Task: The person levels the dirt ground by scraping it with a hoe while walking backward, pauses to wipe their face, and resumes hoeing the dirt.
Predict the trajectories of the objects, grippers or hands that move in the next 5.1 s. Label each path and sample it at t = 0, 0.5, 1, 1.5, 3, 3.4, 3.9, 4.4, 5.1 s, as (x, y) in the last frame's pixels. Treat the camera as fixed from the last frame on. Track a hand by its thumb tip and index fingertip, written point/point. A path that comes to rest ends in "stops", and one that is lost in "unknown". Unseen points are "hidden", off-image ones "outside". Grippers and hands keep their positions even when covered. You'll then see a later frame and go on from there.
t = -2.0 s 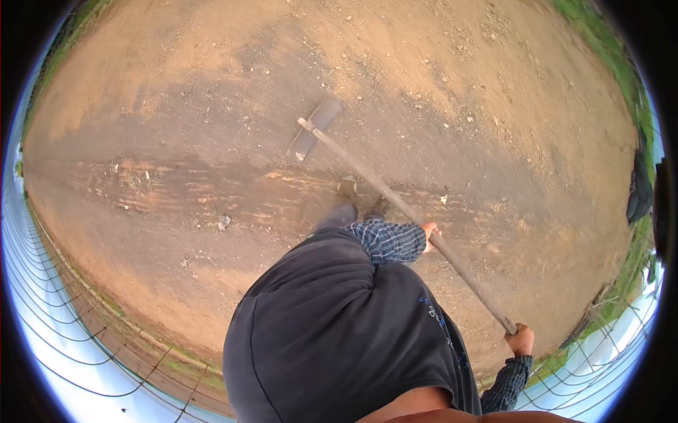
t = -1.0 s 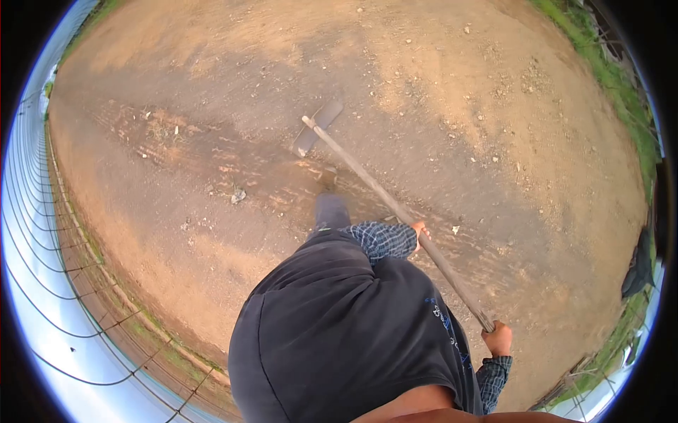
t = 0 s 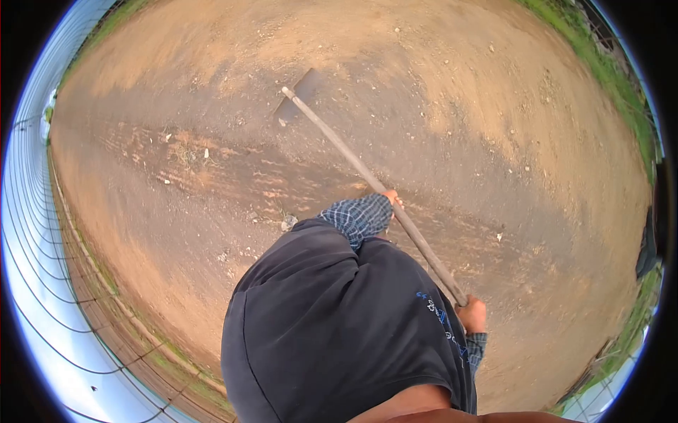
wooden-handled hoe with a wide metal blade: (358, 165) (348, 193) (249, 117) (271, 149) (318, 142) (319, 65) (335, 127) (359, 53) (389, 91)
left hand: (396, 194)/(395, 196) (391, 229)/(390, 229) (275, 137)/(276, 141) (315, 176)/(314, 177) (323, 187)/(322, 188) (325, 96)/(323, 101) (335, 184)/(333, 185) (361, 80)/(357, 83) (381, 130)/(380, 133)
right hand: (459, 306)/(465, 301) (448, 338)/(454, 335) (307, 238)/(316, 241) (364, 265)/(374, 263) (281, 296)/(288, 299) (283, 201)/(291, 207) (286, 294)/(293, 298) (331, 159)/(336, 166) (342, 204)/(348, 212)

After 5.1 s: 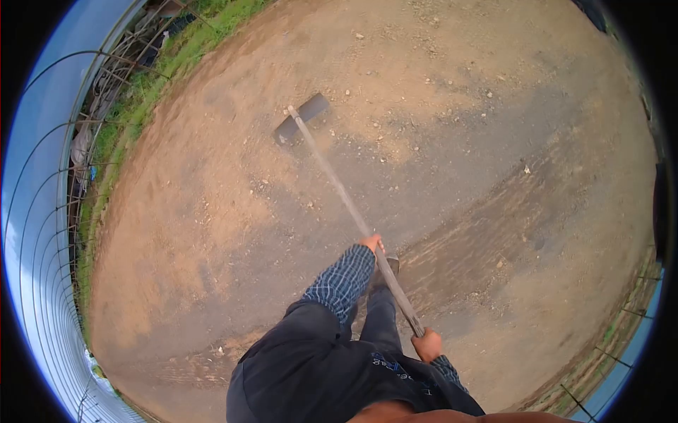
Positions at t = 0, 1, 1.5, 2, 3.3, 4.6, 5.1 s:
wooden-handled hoe with a wide metal blade: (349, 202) (328, 231) (267, 225) (315, 276) (316, 281) (209, 265) (288, 297)
left hand: (378, 237)/(379, 241) (369, 258)/(370, 262) (302, 238)/(305, 239) (363, 303)/(363, 307) (371, 290)/(370, 293) (226, 259)/(231, 263) (335, 312)/(337, 314)
right hand: (413, 337)/(422, 334) (423, 338)/(431, 333) (364, 339)/(374, 335) (429, 400)/(440, 396) (480, 346)/(485, 342) (278, 330)/(286, 325) (435, 368)/(442, 363)

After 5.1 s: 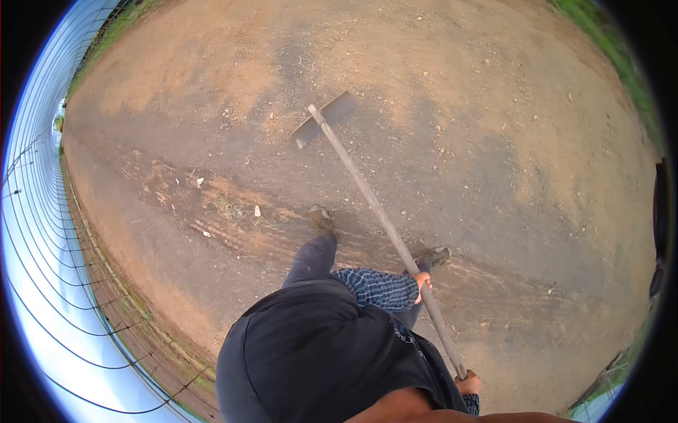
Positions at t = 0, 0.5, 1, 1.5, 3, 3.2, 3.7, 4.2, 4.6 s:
wooden-handled hoe with a wide metal blade: (382, 217) (317, 170) (326, 194) (371, 235) (206, 211) (188, 179) (145, 159) (191, 214) (170, 142)
left hand: (429, 276)/(427, 278) (348, 195)/(348, 199) (377, 228)/(375, 231) (436, 266)/(435, 268) (236, 235)/(235, 238) (210, 202)/(209, 205) (164, 169)/(164, 174) (203, 259)/(204, 260) (180, 164)/(180, 170)
right hand: (457, 378)/(464, 377) (394, 305)/(404, 300) (441, 328)/(448, 322) (517, 350)/(523, 345) (251, 333)/(260, 332) (224, 287)/(234, 287) (166, 246)/(174, 245) (191, 348)/(194, 351) (164, 243)/(171, 245)

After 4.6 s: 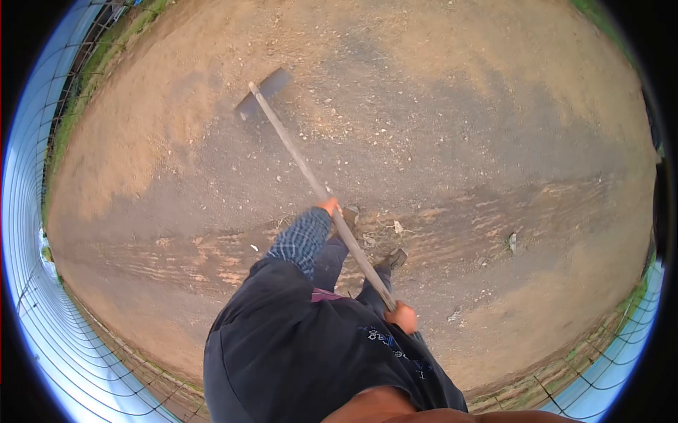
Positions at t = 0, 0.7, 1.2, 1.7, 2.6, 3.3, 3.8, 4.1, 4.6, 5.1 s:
wooden-handled hoe with a wide metal blade: (308, 174) (392, 221) (354, 138) (397, 174) (416, 106) (425, 52) (396, 143) (356, 98) (344, 151) (300, 140)
left hand: (337, 200)/(340, 209) (435, 285)/(433, 285) (372, 165)/(369, 170) (428, 246)/(425, 249) (433, 166)/(430, 170) (422, 74)/(419, 76) (421, 175)/(419, 180) (370, 115)/(370, 120) (398, 208)/(396, 214) (333, 165)/(333, 170)
right hand: (389, 312)/(398, 307) (460, 396)/(466, 395) (413, 289)/(420, 286) (422, 359)/(429, 357) (434, 268)/(439, 268) (439, 166)/(444, 168) (447, 309)/(452, 311) (414, 233)/(422, 232) (437, 305)/(444, 304) (382, 260)/(392, 257)

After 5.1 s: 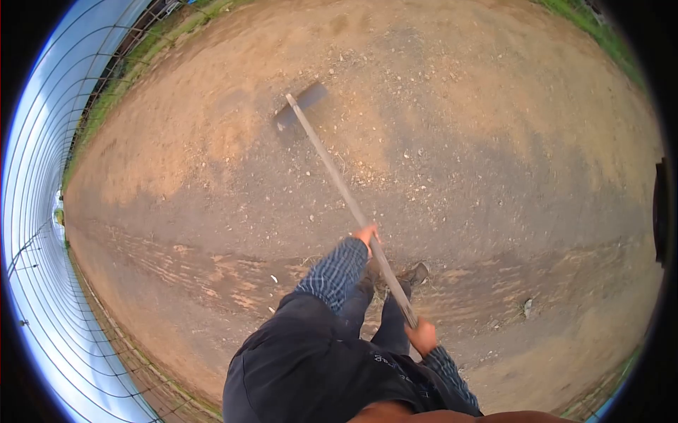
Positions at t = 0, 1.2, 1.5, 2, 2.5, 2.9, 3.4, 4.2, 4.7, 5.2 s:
wooden-handled hoe with a wide metal blade: (346, 195) (268, 230) (275, 274) (340, 335) (204, 268) (189, 281) (218, 321) (144, 239) (171, 273) (141, 250)
left hand: (375, 225)/(374, 230) (292, 223)/(294, 233) (307, 272)/(311, 279) (386, 345)/(384, 347) (233, 264)/(235, 268) (218, 279)/(218, 283) (253, 331)/(252, 334) (165, 241)/(167, 245) (191, 287)/(191, 287) (164, 245)/(162, 248)
right hand: (407, 326)/(416, 324) (360, 353)/(374, 348) (397, 384)/(404, 382) outside (267, 361)/(270, 362) (260, 377)/(263, 377) outside (174, 317)/(176, 318) (187, 364)/(186, 366) (163, 310)/(164, 310)

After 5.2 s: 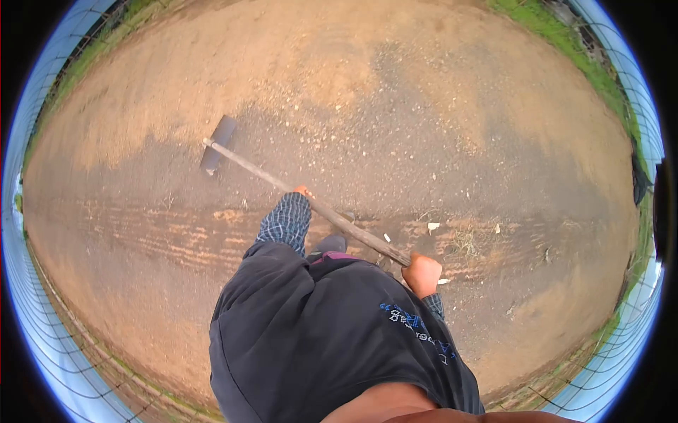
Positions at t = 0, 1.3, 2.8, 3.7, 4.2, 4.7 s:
wooden-handled hoe with a wide metal blade: (286, 188) (478, 240) (513, 260) (507, 250) (507, 233) (498, 209)
left hand: (306, 187)/(307, 190) (387, 190)/(385, 188) (483, 166)/(482, 164) unknown
right hand: (412, 266)/(417, 264) (472, 329)/(474, 328) (508, 320)/(505, 313) (510, 317)/(509, 309) (513, 315)/(511, 307) (512, 309)/(502, 290)

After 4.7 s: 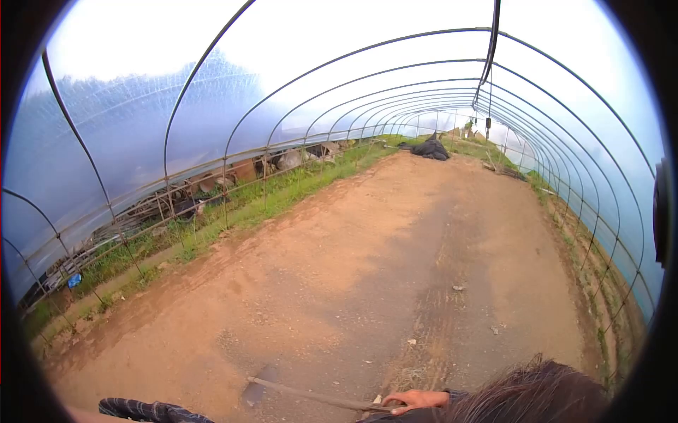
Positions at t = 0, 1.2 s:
wooden-handled hoe with a wide metal blade: (312, 396) (245, 418)
right hand: (394, 406)/(385, 405) outside

